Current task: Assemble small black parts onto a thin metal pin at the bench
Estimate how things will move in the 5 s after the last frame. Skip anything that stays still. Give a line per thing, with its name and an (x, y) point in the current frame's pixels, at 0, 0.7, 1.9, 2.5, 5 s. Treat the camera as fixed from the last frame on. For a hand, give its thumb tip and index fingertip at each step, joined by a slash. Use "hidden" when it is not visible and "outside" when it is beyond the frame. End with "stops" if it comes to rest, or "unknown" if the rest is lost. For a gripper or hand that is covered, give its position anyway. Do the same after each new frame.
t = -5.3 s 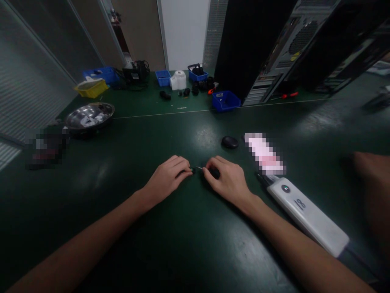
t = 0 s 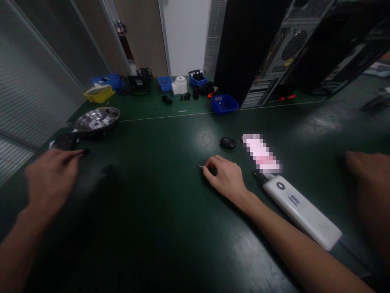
small black part with green board: (85, 152) (196, 166) (195, 168) (194, 165) hidden
left hand: (100, 154)/(104, 148) (192, 169)/(197, 163) (191, 168)/(199, 162) (191, 168)/(199, 157) unknown

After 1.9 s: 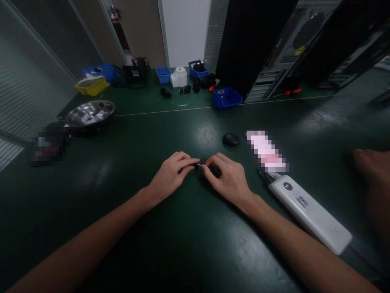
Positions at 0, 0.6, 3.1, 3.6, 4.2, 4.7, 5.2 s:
small black part with green board: hidden hidden hidden (183, 165) (194, 167) (196, 171) (198, 168)

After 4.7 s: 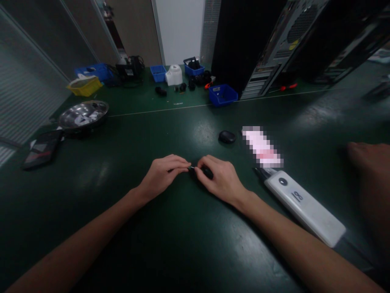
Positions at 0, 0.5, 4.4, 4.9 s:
right hand: (197, 170)/(199, 171) (199, 167)/(201, 168) (205, 163)/(208, 166) (204, 163)/(208, 166)

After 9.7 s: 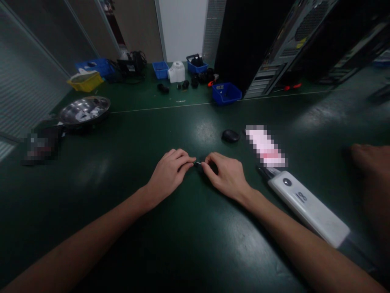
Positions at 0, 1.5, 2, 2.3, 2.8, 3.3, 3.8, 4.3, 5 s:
small black part with green board: (195, 164) hidden (200, 167) (175, 158) (74, 142) (71, 143) (71, 144) (76, 141) (80, 142)
left hand: (192, 164)/(197, 161) (195, 171)/(204, 157) (197, 172)/(204, 166) (170, 161)/(177, 154) (72, 143)/(69, 140) (69, 145)/(68, 140) (71, 144)/(67, 143) (74, 142)/(72, 139) (81, 143)/(75, 140)
right hand: (204, 164)/(207, 167) (208, 162)/(212, 163) stops

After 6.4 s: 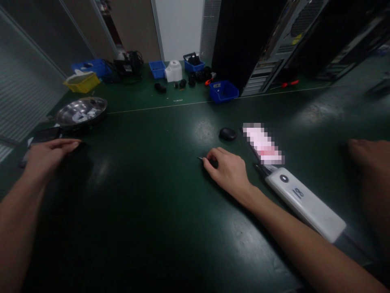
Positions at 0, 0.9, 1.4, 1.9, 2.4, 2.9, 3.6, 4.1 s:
black-handled tool with thin metal pin: (212, 162) (211, 163) (212, 163) (211, 163) (208, 167) (207, 169) (207, 169) (211, 163)
small black part with green board: (82, 144) (82, 147) (166, 156) (186, 168) (185, 164) (189, 166) stops
left hand: (80, 147)/(77, 142) (82, 147)/(79, 142) (165, 152)/(165, 151) (186, 163)/(190, 162) (187, 169)/(190, 162) (186, 170)/(191, 164) (187, 171)/(196, 162) (187, 169)/(197, 157)
right hand: (206, 159)/(209, 161) (205, 159)/(209, 161) (205, 159)/(209, 162) (204, 160)/(207, 162) (200, 165)/(204, 166) (199, 167)/(202, 168) (198, 166)/(201, 167) (205, 160)/(208, 162)

